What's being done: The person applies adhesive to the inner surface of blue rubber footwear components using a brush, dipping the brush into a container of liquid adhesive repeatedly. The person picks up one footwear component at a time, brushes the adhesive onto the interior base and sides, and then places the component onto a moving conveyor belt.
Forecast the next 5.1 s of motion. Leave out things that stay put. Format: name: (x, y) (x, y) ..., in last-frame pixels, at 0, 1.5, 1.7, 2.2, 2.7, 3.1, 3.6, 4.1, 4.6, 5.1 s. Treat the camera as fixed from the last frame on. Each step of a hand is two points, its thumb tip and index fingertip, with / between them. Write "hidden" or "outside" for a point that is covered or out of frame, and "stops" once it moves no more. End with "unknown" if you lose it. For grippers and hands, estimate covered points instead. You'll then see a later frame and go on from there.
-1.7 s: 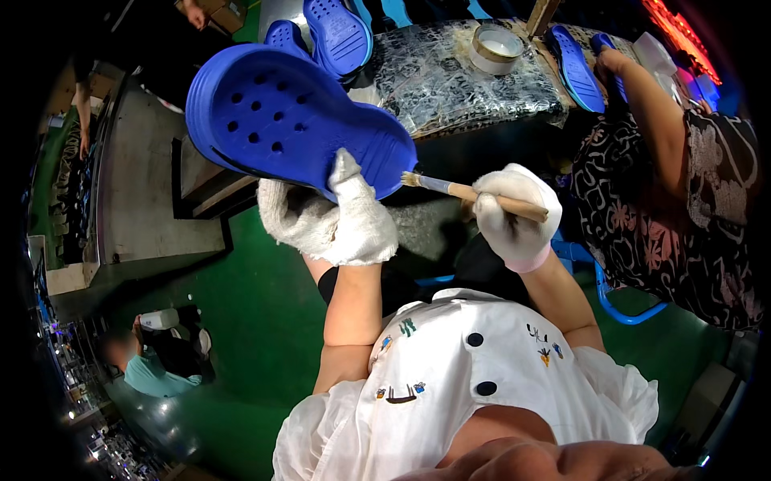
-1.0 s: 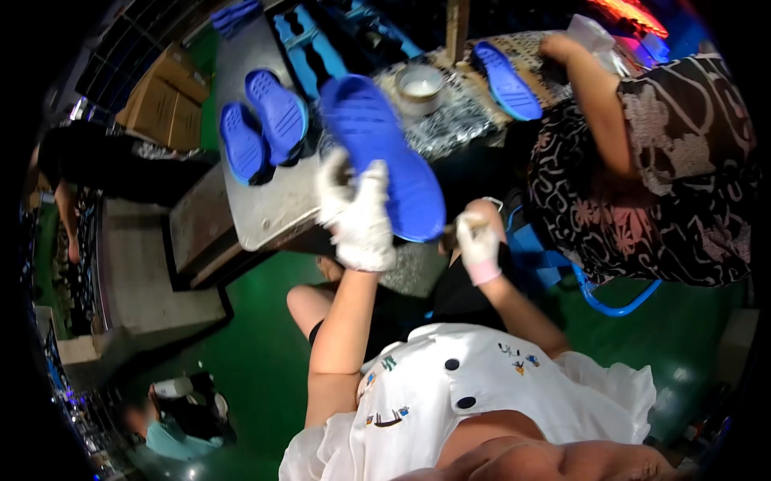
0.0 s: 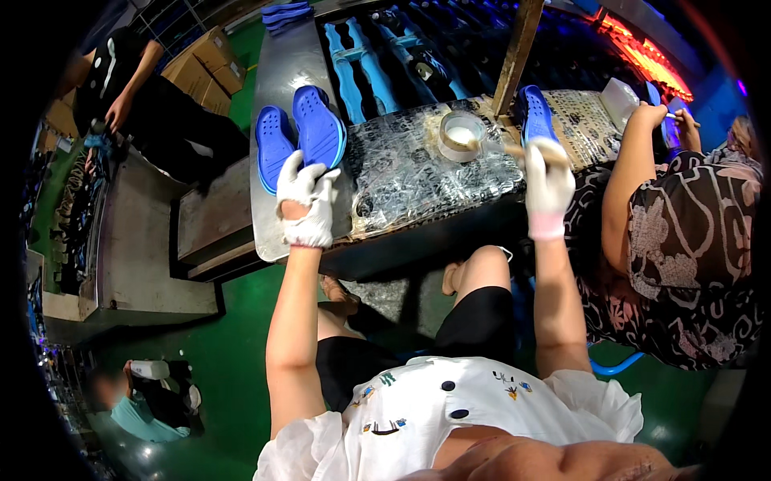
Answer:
wooden-handled brush: (511, 149) (445, 248) (450, 246) (458, 251) (451, 246) (472, 259) (450, 287) (457, 280) (448, 281) (448, 282)
blue rubber sole: (318, 127) (314, 189) (316, 190) (312, 193) (310, 195) (313, 194) (558, 163) (571, 142) (571, 142) hidden
left hand: (331, 174)/(323, 168) (375, 230)/(352, 211) (373, 231)/(353, 215) (376, 230)/(344, 208) (373, 233)/(342, 209) (371, 234)/(346, 212) (563, 192)/(556, 180) (488, 155)/(488, 141) (297, 126)/(276, 126) (308, 127)/(288, 127)
right hand: (529, 148)/(529, 144) (449, 245)/(449, 243) (452, 241)/(454, 241) (464, 243)/(465, 242) (459, 234)/(459, 236) (481, 247)/(479, 248) (461, 278)/(460, 274) (460, 272)/(457, 275) stops

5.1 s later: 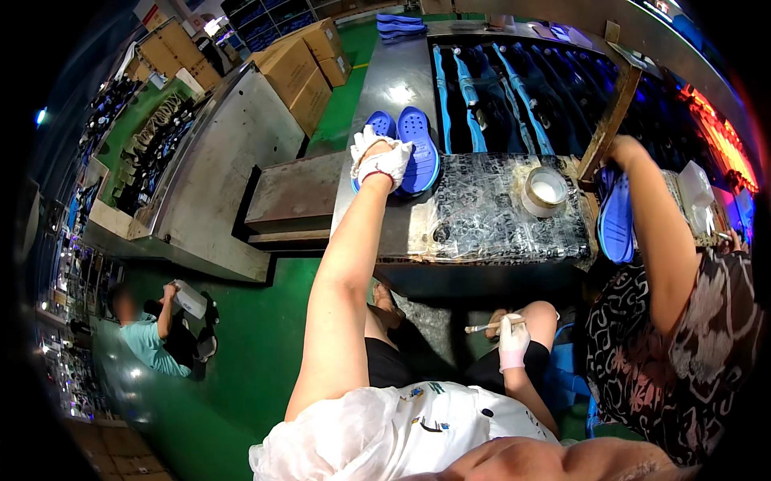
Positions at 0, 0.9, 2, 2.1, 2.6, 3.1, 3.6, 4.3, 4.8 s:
wooden-handled brush: (494, 325) (496, 325) (497, 324) (499, 325) (501, 291) (508, 305) (506, 304) (513, 340) (504, 323)
blue rubber sole: (417, 150) (417, 150) (412, 190) (410, 195) (387, 214) (399, 221) (397, 220) (538, 223) (620, 213)
left hand: (408, 144)/(389, 138) (403, 141)/(390, 145) (402, 215)/(403, 212) (405, 218)/(404, 211) (433, 251)/(413, 234) (442, 263)/(426, 246) (443, 267)/(423, 247) (549, 271)/(537, 232) (631, 229)/(628, 210)
right hand: (505, 317)/(500, 323) (505, 317)/(502, 322) (509, 318)/(507, 319) (511, 318)/(509, 318) (504, 298)/(510, 289) (506, 305)/(510, 301) (511, 304)/(514, 302) (521, 323)/(518, 324) (515, 319)/(513, 319)

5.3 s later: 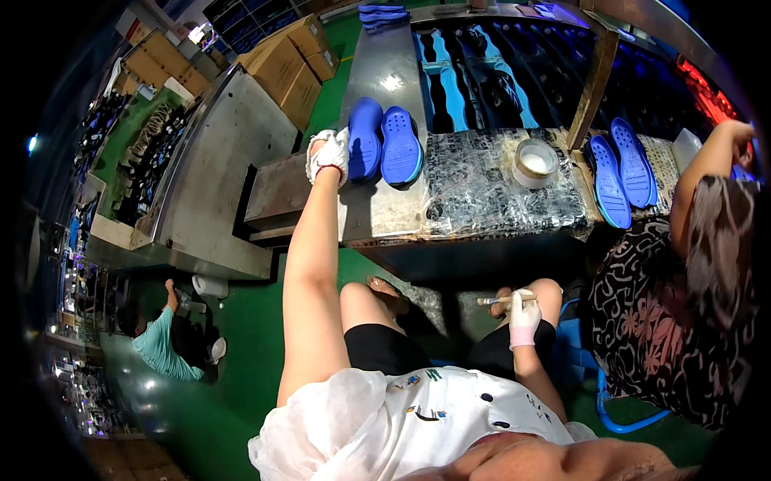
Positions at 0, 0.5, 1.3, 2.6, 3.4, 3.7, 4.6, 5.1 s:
wooden-handled brush: (506, 299) (505, 300) (480, 292) (484, 311) (496, 306) (497, 306) (566, 150) (568, 158)
blue rubber sole: (364, 138) (356, 147) (362, 215) (357, 227) (582, 218) (618, 173) stops
blue rubber sole: (400, 144) (400, 144) (400, 144) (400, 144) (400, 144) (400, 144) (398, 218) (389, 195)
left hand: (347, 132)/(337, 138) (340, 134)/(336, 144) (381, 241)/(334, 228) (378, 249)/(345, 231) (579, 211)/(563, 191) (591, 193)/(590, 176) (362, 248)/(362, 243) (388, 227)/(384, 223)
right hand: (516, 293)/(515, 293) (515, 293)/(513, 294) (488, 297)/(491, 290) (492, 311)/(495, 309) (506, 302)/(507, 303) (507, 302)/(508, 301) (565, 141)/(569, 144) (576, 158)/(579, 156)

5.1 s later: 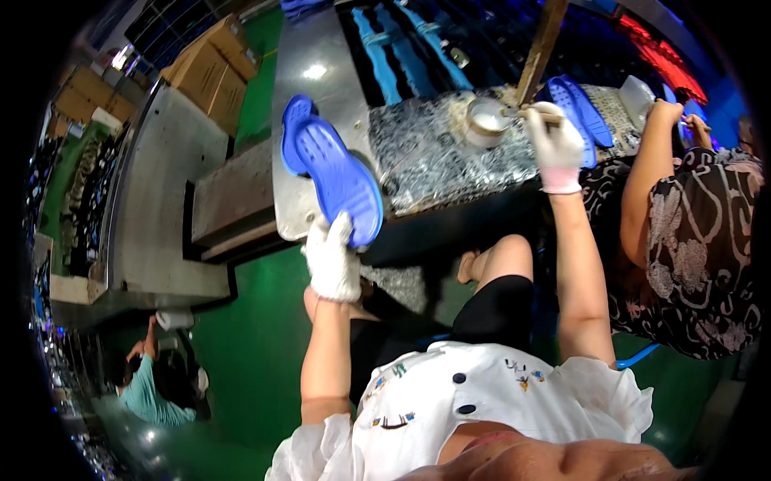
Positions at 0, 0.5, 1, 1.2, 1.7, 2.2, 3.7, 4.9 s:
wooden-handled brush: (525, 114) (491, 247) (480, 240) (485, 244) (483, 244) (504, 236) (475, 270) (486, 245)
blue rubber sole: (340, 180) (331, 170) (346, 174) (347, 173) (362, 171) (351, 172) (572, 129) (566, 135)
blue rubber sole: (295, 130) (295, 130) (295, 130) (295, 130) (295, 130) (295, 130) (295, 130) (285, 217)
left hand: (346, 214)/(340, 211) (386, 211)/(355, 207) (404, 223)/(369, 216) (404, 223)/(372, 215) (411, 228)/(382, 220) (392, 212)/(374, 206) (579, 151)/(573, 143) (338, 221)/(307, 221)
right hand: (534, 113)/(537, 111) (498, 243)/(502, 242) (485, 234)/(486, 236) (486, 237)/(488, 239) (491, 231)/(491, 234) (520, 227)/(515, 219) (469, 275)/(470, 259) (496, 250)/(495, 236)

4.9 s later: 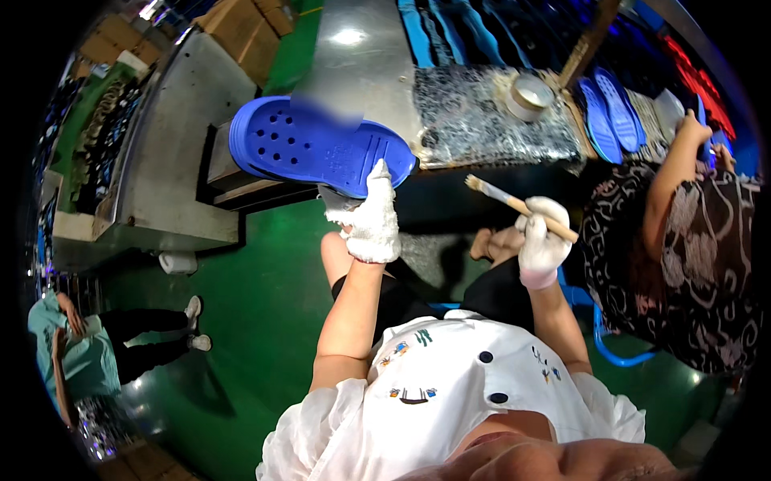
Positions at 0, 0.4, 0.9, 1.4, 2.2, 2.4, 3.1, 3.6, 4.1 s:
wooden-handled brush: (520, 207) (507, 209) (515, 219) (522, 233) (501, 242) (489, 247) (483, 245) (475, 241) (473, 237)
blue rubber sole: (323, 147) (361, 147) (372, 145) (381, 145) (342, 129) (370, 130) (611, 127) (605, 119) (605, 119)
left hand: (378, 159)/(344, 156) (420, 178)/(386, 164) (430, 181)/(390, 164) (440, 188)/(398, 164) (342, 147)/(357, 144) (380, 149)/(396, 157) (618, 147)/(609, 154) (443, 207)/(450, 230) (439, 246)/(433, 254)
right hand: (529, 214)/(530, 199) (508, 213)/(510, 202) (512, 219)/(514, 213) (523, 228)/(524, 225) (503, 238)/(502, 235) (489, 245)/(489, 244) (487, 243)/(487, 241) (480, 240)/(480, 236) (467, 245)/(467, 236)

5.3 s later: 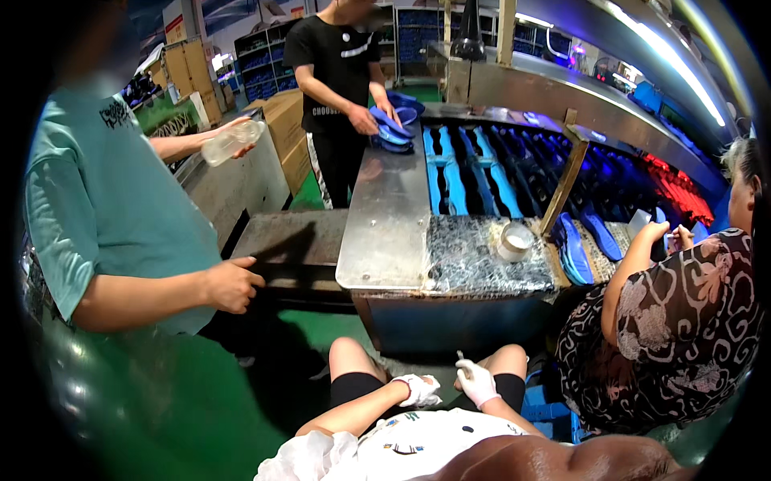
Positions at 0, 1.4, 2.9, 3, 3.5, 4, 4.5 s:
wooden-handled brush: (464, 364) (461, 365) (461, 363) (461, 364) (462, 363) (489, 365) (487, 362)
translucent plastic bottle: (233, 142) (233, 142) (389, 225) (388, 226) (397, 237) (421, 356) hidden
left hand: (440, 400)/(431, 395) (435, 395)/(422, 404) (417, 180)/(395, 172) (415, 180)/(395, 173) (430, 203)/(418, 193) (460, 337)/(459, 322) (434, 379)/(429, 372)
right hand: (459, 371)/(459, 364) (459, 372)/(458, 365) (458, 370)/(457, 363) (458, 369)/(456, 362) (458, 369)/(458, 363) (484, 370)/(485, 363) (482, 370)/(483, 363)

